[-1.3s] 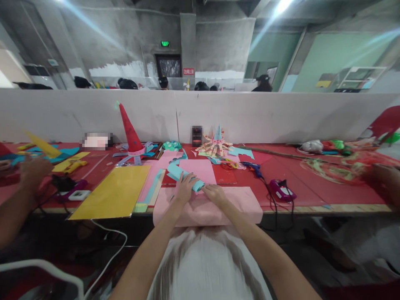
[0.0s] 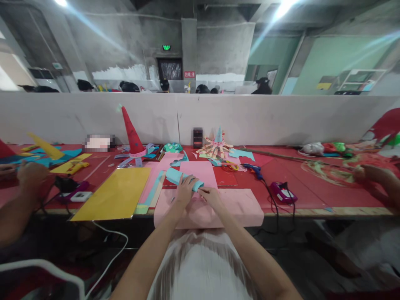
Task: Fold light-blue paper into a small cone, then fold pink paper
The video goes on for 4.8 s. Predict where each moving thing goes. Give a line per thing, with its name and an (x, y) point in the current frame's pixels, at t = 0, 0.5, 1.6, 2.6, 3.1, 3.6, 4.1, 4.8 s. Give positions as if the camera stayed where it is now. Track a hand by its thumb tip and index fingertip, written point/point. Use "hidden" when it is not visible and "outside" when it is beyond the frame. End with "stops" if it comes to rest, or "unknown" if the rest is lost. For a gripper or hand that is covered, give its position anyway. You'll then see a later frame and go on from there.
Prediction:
light-blue paper sheet: (184, 179) (186, 181) (192, 175) (182, 177) (184, 174) (180, 180) (179, 186) (177, 185)
left hand: (194, 186)/(198, 181) (194, 188)/(201, 182) (201, 174)/(204, 172) (196, 169)/(193, 174) (190, 165)/(187, 168) (198, 172)/(192, 176) (192, 179)/(189, 182) (195, 178)/(192, 181)
right hand: (199, 190)/(198, 195) (203, 189)/(202, 191) (212, 178)/(207, 180) (208, 185)/(204, 186) (209, 183)/(205, 184) (205, 186)/(200, 186) (205, 182)/(201, 182) (201, 188)/(196, 188)

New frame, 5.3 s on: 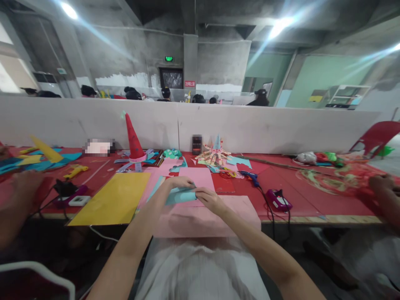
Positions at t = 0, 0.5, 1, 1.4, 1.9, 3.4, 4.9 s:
light-blue paper sheet: (176, 193) (187, 174) (191, 173) (190, 175) (190, 177) (195, 184) (206, 182)
left hand: (195, 189)/(192, 191) (200, 186)/(201, 178) (205, 184)/(203, 185) (201, 180)/(200, 183) (197, 180)/(195, 182) (197, 195)/(198, 196) (189, 187)/(187, 192)
right hand: (198, 197)/(194, 196) (213, 178)/(212, 177) (212, 182)/(212, 181) (211, 184)/(209, 183) (210, 185)/(206, 186) (216, 190)/(215, 191) (223, 188)/(226, 183)

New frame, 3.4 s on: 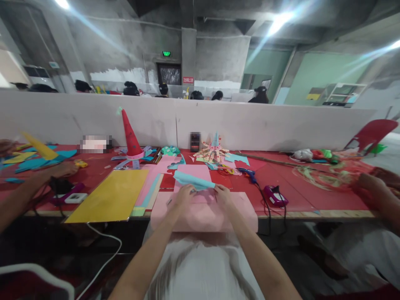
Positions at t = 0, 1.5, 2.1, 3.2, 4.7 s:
light-blue paper sheet: (193, 181) (204, 179) (200, 179) (189, 173) (189, 178)
left hand: (195, 191)/(195, 193) (187, 184)/(185, 188) (190, 185)/(190, 187) stops
right hand: (214, 187)/(213, 187) (221, 184)/(224, 180) (219, 186)/(216, 180) (209, 190)/(206, 187) (196, 191)/(199, 197)

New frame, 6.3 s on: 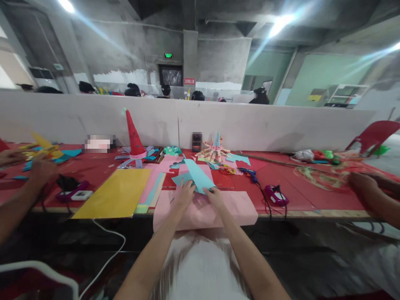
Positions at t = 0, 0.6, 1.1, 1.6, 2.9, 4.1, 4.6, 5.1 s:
light-blue paper sheet: (196, 178) (195, 179) (196, 180) (194, 182) (194, 182) (191, 187) (187, 190) (190, 185)
left hand: (192, 191)/(196, 188) (199, 195)/(201, 192) (199, 193)/(201, 190) (202, 199)/(207, 198) (200, 195)/(202, 192) (203, 190)/(204, 184) unknown

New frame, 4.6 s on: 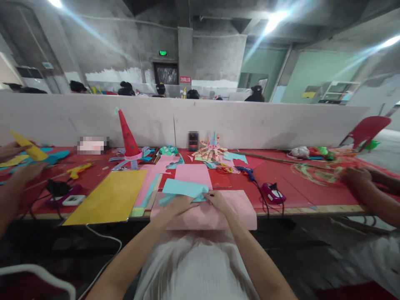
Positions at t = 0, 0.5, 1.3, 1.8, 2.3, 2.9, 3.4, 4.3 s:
light-blue paper sheet: (184, 191) (187, 186) (188, 184) (189, 185) (190, 177) (189, 180) (190, 185) (190, 184)
right hand: (204, 193)/(206, 200) (208, 189)/(212, 197) (211, 186)/(213, 192) (212, 185)/(213, 190) (210, 188)/(209, 186) (206, 191)/(206, 194) (210, 193)/(211, 198) (213, 192)/(209, 189)

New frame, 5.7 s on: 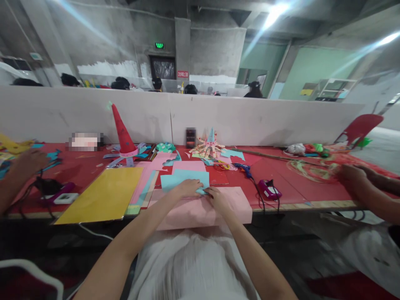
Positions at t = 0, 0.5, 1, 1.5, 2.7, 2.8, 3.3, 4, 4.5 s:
left hand: (201, 195)/(203, 188) (201, 192)/(203, 189) (201, 192)/(203, 189) (203, 190)/(203, 190) stops

